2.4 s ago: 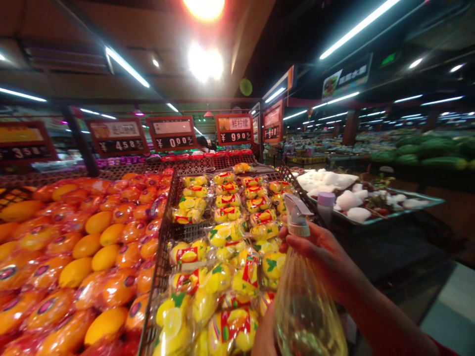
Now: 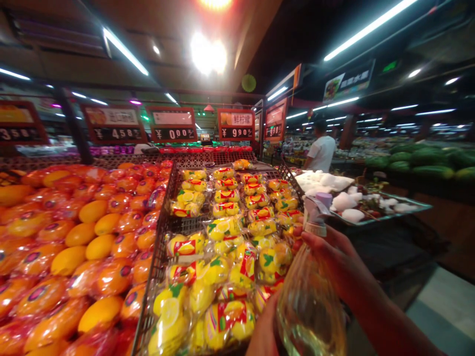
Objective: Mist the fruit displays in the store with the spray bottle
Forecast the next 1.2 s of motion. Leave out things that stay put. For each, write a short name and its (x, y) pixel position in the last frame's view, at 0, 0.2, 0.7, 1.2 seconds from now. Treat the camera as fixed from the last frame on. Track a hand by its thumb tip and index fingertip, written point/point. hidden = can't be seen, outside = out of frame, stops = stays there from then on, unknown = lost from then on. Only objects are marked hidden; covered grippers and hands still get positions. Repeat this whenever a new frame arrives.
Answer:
clear yellowish spray bottle: (311, 289) (309, 289) (288, 289) (266, 290)
left hand: (308, 337)/(298, 285) (302, 332)/(294, 285) (281, 316)/(275, 282) (253, 313)/(258, 288)
right hand: (300, 230)/(298, 236) (298, 230)/(294, 232) (276, 232)/(276, 238) (245, 240)/(248, 245)

